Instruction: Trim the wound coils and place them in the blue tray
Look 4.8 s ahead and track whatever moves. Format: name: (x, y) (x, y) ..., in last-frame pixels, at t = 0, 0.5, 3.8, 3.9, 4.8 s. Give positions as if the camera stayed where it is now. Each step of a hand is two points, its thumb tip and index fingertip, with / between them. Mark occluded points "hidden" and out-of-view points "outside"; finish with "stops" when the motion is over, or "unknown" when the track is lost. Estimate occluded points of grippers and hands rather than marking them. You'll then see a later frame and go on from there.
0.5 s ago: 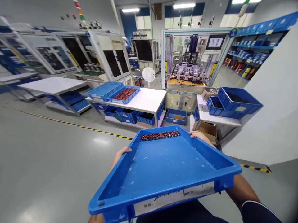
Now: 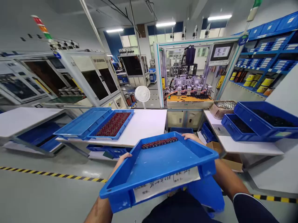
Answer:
shallow blue tray with a few rows of coils: (159, 164) (146, 132) (146, 130) (146, 130) (150, 128)
right hand: (184, 138)/(184, 139) (162, 121)/(163, 122) unknown

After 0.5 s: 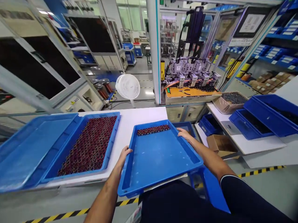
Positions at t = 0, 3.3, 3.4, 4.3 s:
shallow blue tray with a few rows of coils: (158, 155) (150, 143) (150, 143) (153, 136)
left hand: (134, 144)/(134, 146) (194, 159)/(193, 159) (194, 157)/(191, 156) (170, 129)/(167, 131)

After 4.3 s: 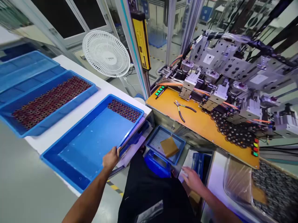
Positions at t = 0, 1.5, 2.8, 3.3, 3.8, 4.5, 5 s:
shallow blue tray with a few rows of coils: (95, 141) (103, 127) (116, 120) (116, 120) hidden hidden hidden
left hand: (121, 149)/(116, 148) (129, 137)/(128, 137) unknown
right hand: (181, 174)/(178, 169) (178, 115)/(182, 107) (177, 116)/(177, 107) (180, 124)/(184, 115) outside outside unknown

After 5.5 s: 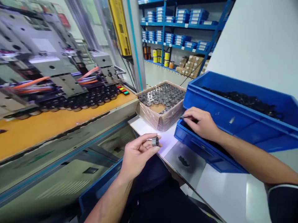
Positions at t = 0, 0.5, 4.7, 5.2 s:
silver metal stator core: (155, 142) (164, 152) (147, 156) (144, 153)
black plastic end cap: hidden (167, 152) (144, 156) (146, 152)
left hand: (160, 147)/(157, 135) (169, 158)/(166, 144) (140, 171)/(157, 140) (152, 156)/(149, 145)
right hand: (185, 121)/(182, 121) (171, 150)/(165, 149) unknown

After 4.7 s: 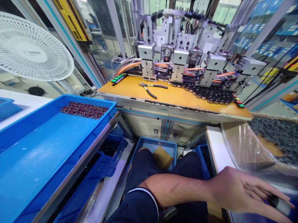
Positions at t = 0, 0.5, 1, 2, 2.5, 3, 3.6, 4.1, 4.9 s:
silver metal stator core: (283, 206) (259, 189) (260, 192) (268, 198) (271, 204) (274, 201) (277, 204) (265, 198) (185, 89)
black plastic end cap: (274, 201) (269, 194) (272, 200) (272, 196) (273, 202) (276, 199) (279, 201) (266, 195) (187, 88)
left hand: outside (275, 208)/(271, 188) (270, 209)/(268, 187) (272, 211)/(270, 188) (264, 207)/(276, 202) (278, 210)/(274, 192) (261, 198)/(276, 198) (279, 215)/(265, 194) (186, 93)/(185, 90)

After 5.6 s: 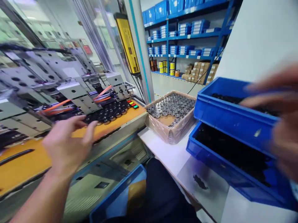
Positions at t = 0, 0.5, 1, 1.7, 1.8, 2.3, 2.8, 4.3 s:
silver metal stator core: hidden hidden (168, 136) (156, 170) (162, 171) (178, 174) (176, 176) (150, 170)
black plastic end cap: hidden hidden hidden hidden hidden (182, 173) (180, 176) (151, 166)
left hand: (107, 124)/(102, 120) (164, 116)/(161, 113) (172, 143)/(169, 137) (164, 177)/(160, 162) (169, 179)/(165, 163) (186, 183)/(182, 166) (185, 185)/(180, 167) (155, 173)/(150, 170)

